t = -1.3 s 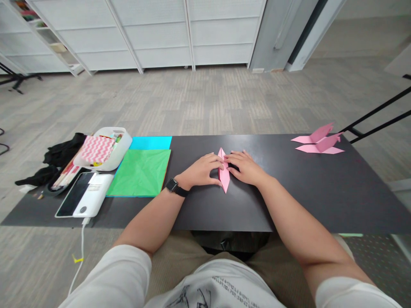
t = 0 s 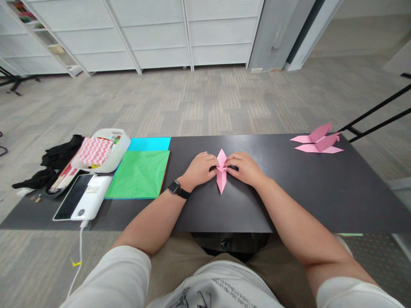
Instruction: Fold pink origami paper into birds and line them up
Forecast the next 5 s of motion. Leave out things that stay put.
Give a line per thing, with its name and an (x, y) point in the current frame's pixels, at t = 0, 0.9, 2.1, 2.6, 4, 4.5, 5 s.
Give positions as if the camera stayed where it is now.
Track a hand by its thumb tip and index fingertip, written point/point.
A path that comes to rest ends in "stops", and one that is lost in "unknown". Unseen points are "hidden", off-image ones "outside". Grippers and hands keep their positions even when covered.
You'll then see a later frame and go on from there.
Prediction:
pink origami bird: (222, 171) (222, 174) (221, 174) (221, 175) (225, 170) (224, 161) (225, 148)
left hand: (218, 169)/(220, 170) (220, 170)/(221, 158) (221, 171)/(221, 165) (221, 171)/(221, 166) (224, 170)/(221, 166) (222, 161)/(216, 160) (221, 164)/(221, 159)
right hand: (226, 169)/(223, 169) (224, 169)/(226, 172) (223, 168)/(222, 163) (224, 171)/(222, 161) (229, 161)/(230, 160) (226, 163)/(228, 165) (227, 166)/(223, 160)

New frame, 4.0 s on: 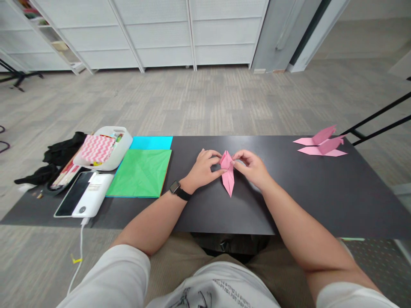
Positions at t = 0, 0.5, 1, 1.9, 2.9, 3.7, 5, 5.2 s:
pink origami bird: (227, 171) (226, 161) (227, 149) (227, 162) (225, 168) stops
left hand: (226, 170)/(223, 166) (225, 162)/(218, 160) (223, 165)/(223, 160) (221, 163)/(217, 161) (217, 164)/(221, 166) (224, 176)/(222, 176) (223, 172)/(223, 170) (224, 173)/(223, 170)
right hand: (231, 162)/(232, 161) (229, 164)/(230, 165) (229, 167)/(226, 161) (231, 160)/(234, 166) (230, 170)/(226, 167) (229, 175)/(225, 176) (227, 172)/(226, 165) (227, 173)/(226, 165)

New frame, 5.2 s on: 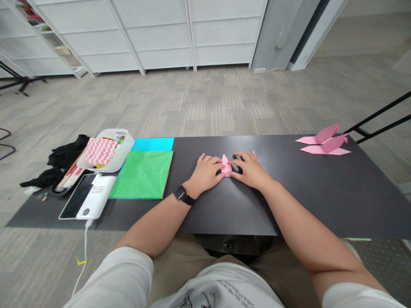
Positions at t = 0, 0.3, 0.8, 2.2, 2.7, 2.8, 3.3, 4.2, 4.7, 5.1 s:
left hand: (226, 173)/(225, 170) (227, 174)/(225, 170) (226, 175)/(225, 165) (221, 162)/(221, 163) (226, 173)/(222, 166) (225, 174)/(222, 167) (224, 174)/(222, 171) (228, 171)/(225, 171) stops
right hand: (229, 174)/(228, 165) (229, 174)/(228, 166) (229, 171)/(229, 160) (235, 163)/(233, 157) (231, 169)/(231, 169) (230, 170)/(231, 170) (230, 173)/(231, 171) (241, 160)/(236, 154) (240, 162)/(240, 156) (241, 164)/(242, 162)

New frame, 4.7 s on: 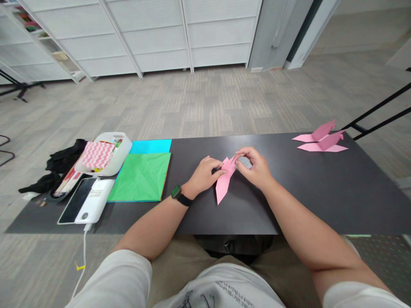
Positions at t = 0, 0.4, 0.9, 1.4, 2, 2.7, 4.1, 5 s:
pink origami bird: (225, 175) (226, 174) (224, 172) (223, 169) (222, 169) (223, 169) (222, 166) (224, 171)
left hand: (226, 171)/(222, 173) (227, 171)/(221, 173) (224, 168)/(221, 170) (224, 167)/(223, 169) (224, 167)/(222, 169) (225, 167)/(222, 169) (222, 164)/(219, 165) (221, 171)/(218, 170)
right hand: (237, 162)/(236, 156) (237, 164)/(238, 162) (233, 164)/(233, 163) (232, 163)/(234, 160) (232, 163)/(232, 164) (233, 162)/(233, 164) (234, 160)/(233, 161) (229, 171)/(229, 170)

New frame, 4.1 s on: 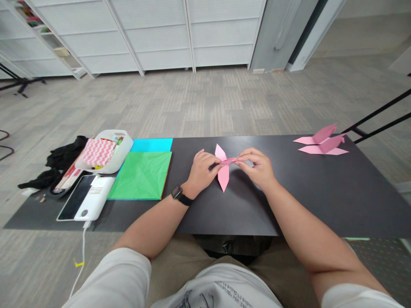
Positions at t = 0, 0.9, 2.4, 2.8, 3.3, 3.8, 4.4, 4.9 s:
pink origami bird: (223, 166) (225, 171) (393, 172) (332, 159) (327, 157) (326, 158) (329, 157) (333, 158)
left hand: (224, 164)/(221, 165) (222, 171)/(219, 170) (213, 155)/(214, 157) (213, 154)/(214, 157) (215, 155)/(215, 158) stops
right hand: (235, 161)/(234, 161) (230, 172)/(230, 170) (388, 180)/(387, 183) (337, 165)/(337, 166) (332, 162)/(334, 164) stops

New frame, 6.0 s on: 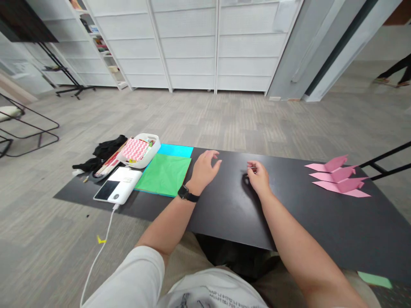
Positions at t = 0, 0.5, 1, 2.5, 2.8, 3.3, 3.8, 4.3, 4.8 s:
green paper sheet: (164, 175) (162, 175) (166, 174) (246, 186) (243, 186) (240, 185) (245, 187) (243, 186) (242, 185)
left hand: (218, 161)/(218, 156) (187, 172)/(182, 167) (176, 166)/(175, 168) (243, 196)/(239, 174) (242, 197)/(239, 174) (234, 198)/(234, 175) (232, 201)/(237, 195) (230, 197)/(237, 189) (233, 186)/(237, 173)

